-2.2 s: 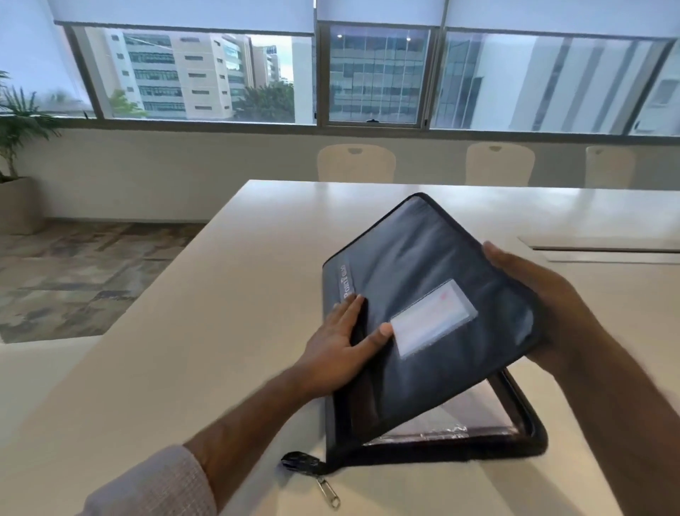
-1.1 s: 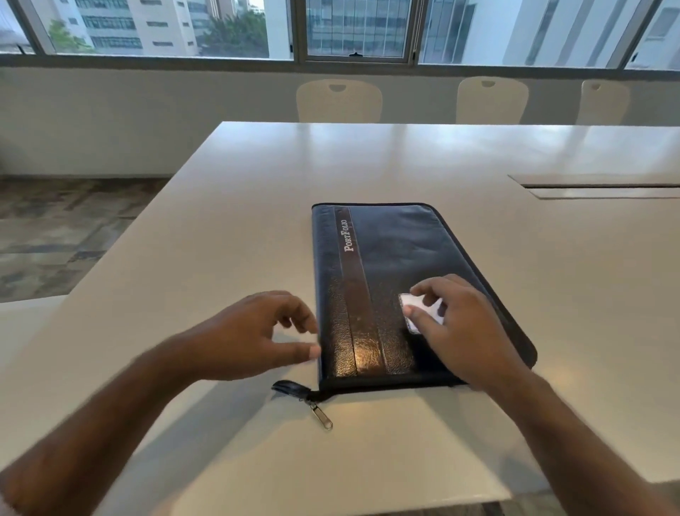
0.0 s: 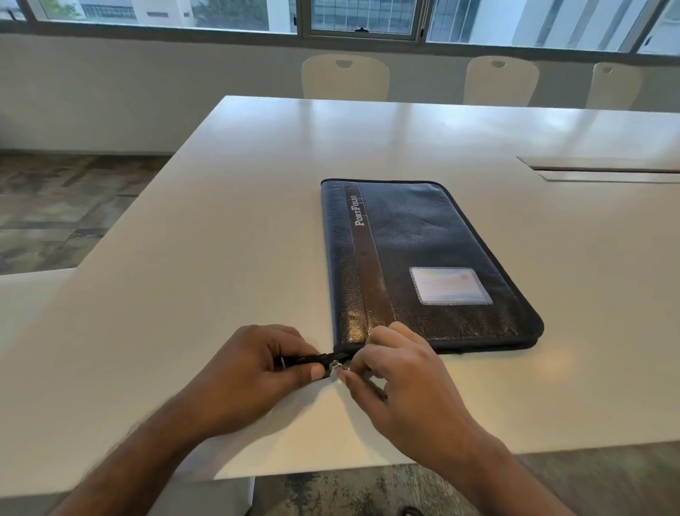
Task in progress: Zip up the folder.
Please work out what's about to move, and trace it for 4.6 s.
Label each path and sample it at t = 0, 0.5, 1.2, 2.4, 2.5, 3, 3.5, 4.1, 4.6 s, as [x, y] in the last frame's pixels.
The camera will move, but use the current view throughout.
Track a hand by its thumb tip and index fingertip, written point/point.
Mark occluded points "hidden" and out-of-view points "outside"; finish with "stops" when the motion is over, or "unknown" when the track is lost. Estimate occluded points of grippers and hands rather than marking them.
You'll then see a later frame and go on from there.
left hand: [320, 368]/[329, 370] [316, 369]/[324, 370] [317, 355]/[325, 360] [474, 341]/[465, 298] [473, 339]/[459, 302] [461, 349]/[450, 316] [519, 263]/[508, 252] [512, 266]/[504, 263] [512, 268]/[505, 266]
right hand: [341, 369]/[354, 379] [391, 360]/[411, 376] [509, 348]/[525, 364] [546, 320]/[559, 328] [542, 313]/[557, 322] [538, 311]/[555, 320] [540, 315]/[545, 324] [541, 314]/[555, 322] [537, 308]/[546, 316]

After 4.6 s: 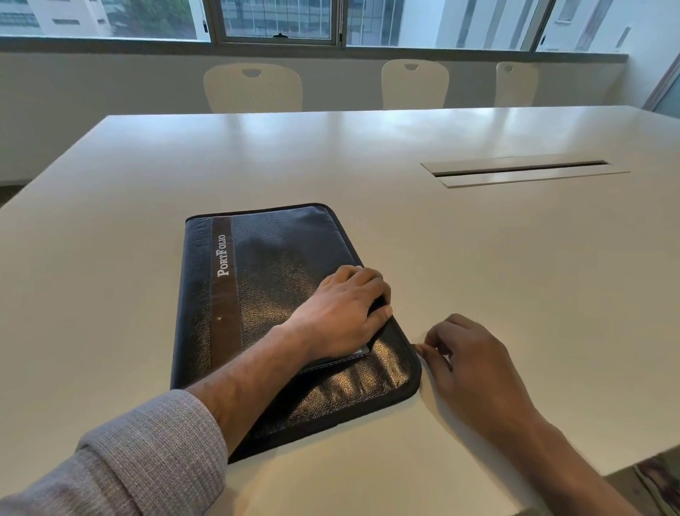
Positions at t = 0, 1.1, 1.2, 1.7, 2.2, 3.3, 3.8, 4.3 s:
right hand: [421, 349]/[429, 358] [416, 342]/[430, 350] [412, 339]/[427, 342] [423, 351]/[420, 359] [430, 388]/[422, 388] [402, 298]/[408, 304] [387, 272]/[391, 277] [367, 247]/[373, 247]

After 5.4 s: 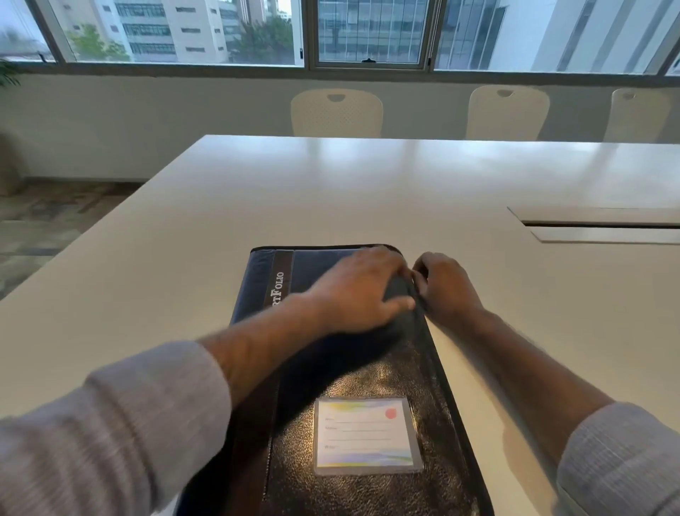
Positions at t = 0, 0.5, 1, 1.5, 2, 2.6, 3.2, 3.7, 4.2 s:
black zippered portfolio folder: [338, 367] [342, 358] [339, 362] [339, 359] [344, 357] [344, 352] [344, 354] [340, 353] [338, 354]
left hand: [416, 301]/[410, 273] [384, 260]/[365, 248] [389, 265]/[372, 250] [389, 259]/[376, 249] [388, 244]/[383, 253] [391, 255]/[385, 257] [395, 254]/[384, 259] [378, 248]/[370, 245] [385, 250]/[379, 244]
right hand: [414, 271]/[416, 278] [414, 268]/[411, 274] [398, 253]/[395, 258] [382, 247]/[376, 247] [387, 252]/[390, 259] [396, 252]/[390, 257] [395, 254]/[395, 261] [385, 248]/[393, 257] [385, 249]/[392, 259]

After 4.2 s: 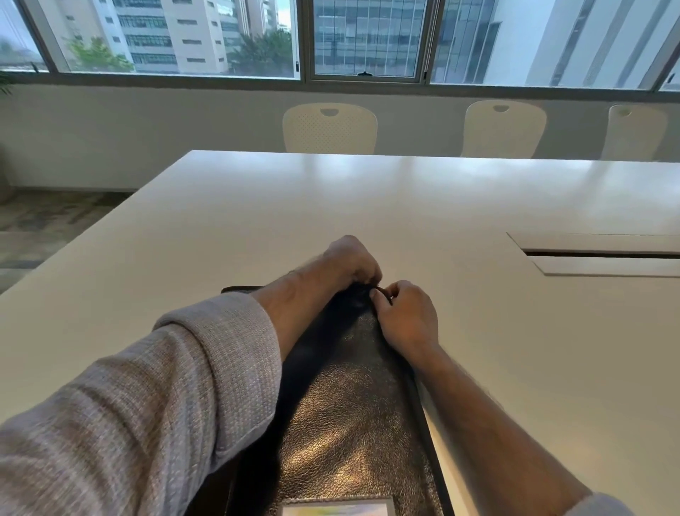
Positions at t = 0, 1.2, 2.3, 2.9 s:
left hand: [373, 286]/[367, 279] [353, 279]/[344, 277] [239, 282]/[224, 277] [251, 294]/[236, 278]

